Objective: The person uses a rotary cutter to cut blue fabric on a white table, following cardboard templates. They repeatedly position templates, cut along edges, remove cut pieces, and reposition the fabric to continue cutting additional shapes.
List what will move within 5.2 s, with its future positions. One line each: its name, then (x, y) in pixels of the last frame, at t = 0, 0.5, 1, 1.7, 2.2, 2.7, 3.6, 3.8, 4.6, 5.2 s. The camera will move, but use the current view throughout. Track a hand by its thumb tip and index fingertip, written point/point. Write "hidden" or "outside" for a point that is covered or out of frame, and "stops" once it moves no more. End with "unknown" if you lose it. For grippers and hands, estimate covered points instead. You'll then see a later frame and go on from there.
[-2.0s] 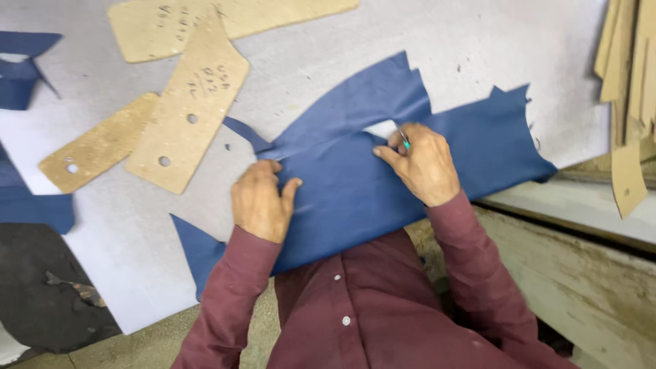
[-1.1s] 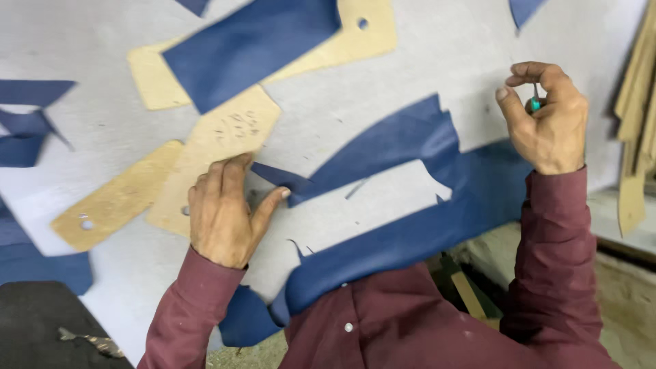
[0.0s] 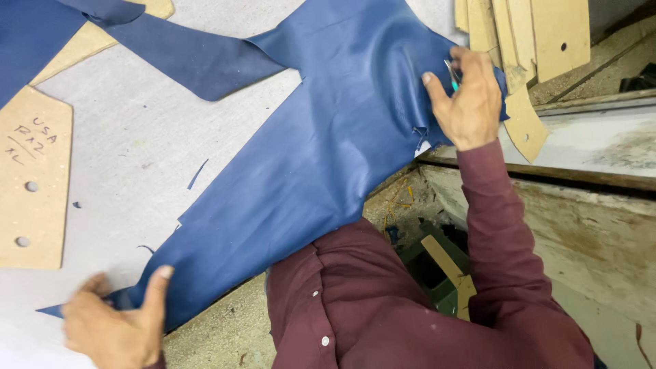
teal-handled cutter knife: (453, 78) (453, 97) (441, 113) (578, 120) (495, 44) outside outside (311, 70) (347, 158) (328, 170)
large blue leather sheet: (313, 159) (259, 178) (238, 193) (325, 172) (472, 302) (265, 125) (242, 89) (258, 93) (236, 125) (221, 129)
left hand: (163, 267)/(100, 274) (53, 278)/(32, 291) (52, 286)/outside (328, 220)/(306, 232) outside/(473, 348) (188, 148)/(160, 141) (368, 104)/(316, 31) (260, 123)/(197, 70) (262, 231)/(212, 214) (184, 265)/(173, 245)
right hand: (430, 73)/(454, 48) (421, 91)/(452, 68) (403, 103)/(430, 95) (534, 138)/(532, 114) unknown

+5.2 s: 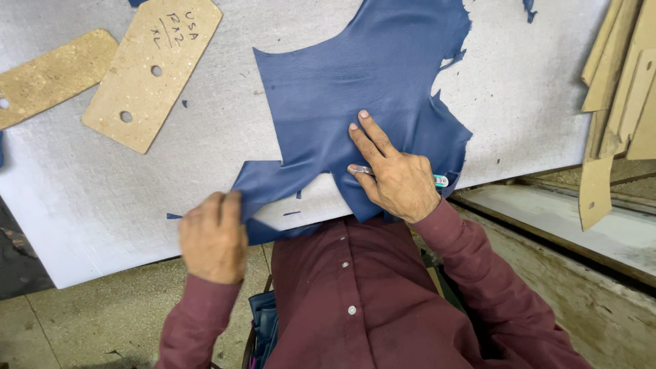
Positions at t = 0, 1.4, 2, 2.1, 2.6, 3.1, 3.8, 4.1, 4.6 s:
teal-handled cutter knife: (402, 176) (391, 210) (440, 194) (448, 169) (432, 113) (428, 145) (431, 139) (429, 142) (424, 147)
large blue leather sheet: (354, 103) (364, 141) stops
pointed two-hole cardboard template: (154, 67) (156, 73) (361, 178) (369, 145) (356, 87) (356, 86) (381, 83) (357, 83) (356, 85)
left hand: (229, 212)/(229, 189) (134, 124)/(100, 108) (306, 183)/(303, 162) (304, 153)/(296, 123) (291, 140)/(285, 119) (291, 138)/(285, 124) (355, 163)/(357, 146) (294, 137)/(289, 117) (286, 132)/(286, 120)
right hand: (351, 169)/(354, 129) (348, 194)/(352, 165) (413, 180)/(410, 167) (423, 157)/(421, 148) (411, 103)/(433, 101) (414, 128)/(428, 103) (418, 123)/(428, 100) (419, 125)/(430, 101) (414, 128)/(427, 104)

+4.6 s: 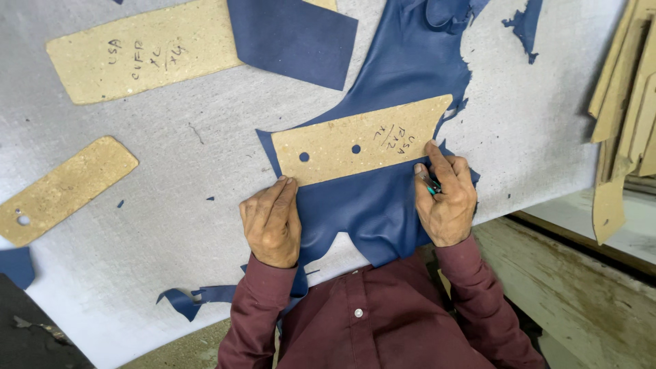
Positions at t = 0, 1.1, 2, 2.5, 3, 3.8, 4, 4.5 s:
teal-handled cutter knife: (432, 188) (465, 162) (407, 174) (471, 160) (453, 108) (446, 140) (446, 132) (436, 138)
left hand: (293, 188)/(292, 180) (295, 158)/(320, 139) (288, 156)/(355, 128) (327, 145)/(372, 116) (374, 135)/(431, 100) (367, 133)/(429, 96) (378, 136)/(435, 96) (377, 132)/(437, 95)
right hand: (420, 168)/(430, 145) (473, 182)/(473, 149) (344, 197)/(346, 184) (459, 153)/(465, 143) (447, 117)/(458, 102) (450, 130)/(457, 119) (447, 120)/(458, 109) (442, 130)/(447, 116)

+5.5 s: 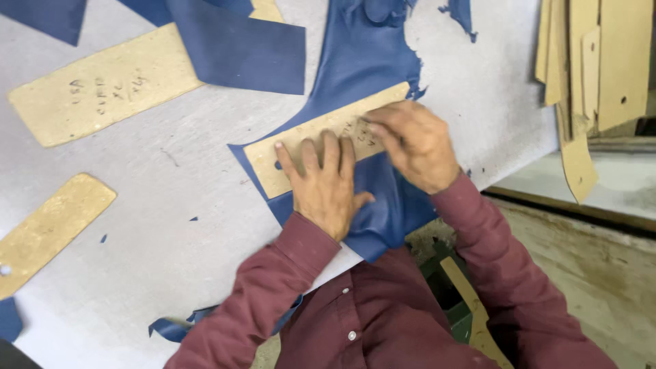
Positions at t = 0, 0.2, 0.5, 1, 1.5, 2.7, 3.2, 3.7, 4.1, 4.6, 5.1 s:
teal-handled cutter knife: (347, 113) (335, 109) (322, 118) (405, 103) (460, 111) (283, 215) (374, 235) (326, 53) (404, 68) (440, 158) (408, 210)
pointed two-hole cardboard template: (323, 135) (323, 135) (323, 135) (323, 135) (323, 135) (323, 135) (330, 141) (145, 189) (142, 197) stops
cut blue leather strip: (241, 49) (241, 49) (241, 49) (241, 49) (241, 49) (241, 49) (241, 49) (241, 49) (241, 49) (225, 48) (372, 211)
left hand: (366, 192)/(343, 139) (391, 210)/(349, 149) (392, 216)/(353, 150) (388, 217)/(337, 153) (378, 208)/(339, 147) (320, 121)/(361, 97) (318, 183)/(314, 118) (223, 213)/(175, 192) (268, 157)/(236, 144) (242, 73)/(214, 56) (331, 241)/(344, 223)
right hand: (375, 127)/(371, 114) (282, 144)/(262, 133) (271, 158)/(247, 147) (345, 135)/(331, 117) (440, 105)/(444, 98) (287, 229)/(281, 209) (353, 225)/(359, 202) (271, 54)/(284, 13) (381, 53)/(388, 44) (422, 146)/(427, 134) (394, 207)/(377, 177)

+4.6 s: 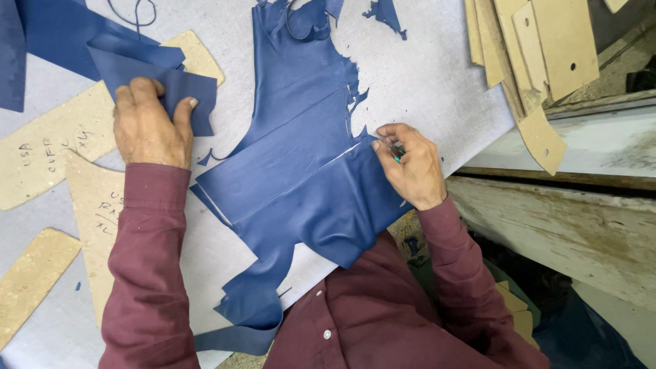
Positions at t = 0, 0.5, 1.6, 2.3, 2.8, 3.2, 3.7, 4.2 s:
teal-handled cutter knife: (396, 153) (361, 210) (338, 120) (306, 137) (197, 148) (154, 188) (175, 188) (297, 279)
pointed two-hole cardboard template: (100, 236) (100, 236) (100, 236) (100, 236) (100, 236) (100, 236) (100, 236) (135, 220)
cut blue leather strip: (164, 87) (310, 220) (286, 156) (249, 179) (173, 224) outside hidden hidden
cut blue leather strip: (277, 161) (277, 161) (294, 163) (255, 169) (190, 208) outside hidden hidden
left hand: (192, 105)/(160, 95) (280, 254)/(291, 235) (264, 178)/(228, 160) (221, 200)/(192, 160) (203, 233)/(189, 210) outside outside (178, 276)/(100, 273)
right hand: (377, 144)/(380, 132) (350, 209)/(325, 184) (329, 135)/(319, 103) (298, 152)/(292, 135) (169, 193)/(142, 191) (134, 212)/(151, 187) (150, 202)/(170, 187) (269, 287)/(266, 270)

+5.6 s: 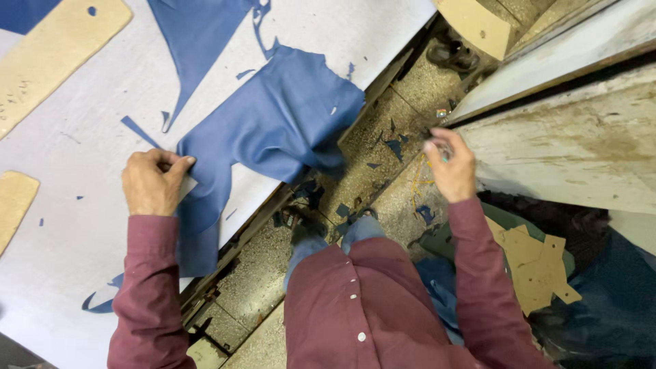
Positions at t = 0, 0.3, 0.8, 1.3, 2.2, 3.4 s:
teal-handled cutter knife: (444, 152) (315, 87) (282, 107) (45, 31) outside (382, 42)
large blue leather sheet: (272, 118) (245, 140) (182, 165) (5, 154) (93, 130) (185, 157)
left hand: (190, 158)/(175, 162) (178, 181)/(170, 187) (107, 220)/(106, 203) (78, 299)/(56, 287) (157, 281)/(110, 283) (245, 194)/(172, 178)
right hand: (423, 137)/(432, 119) (286, 91)/(302, 77) (264, 118)/(271, 106) (14, 124)/outside outside (353, 36)/(363, 17)

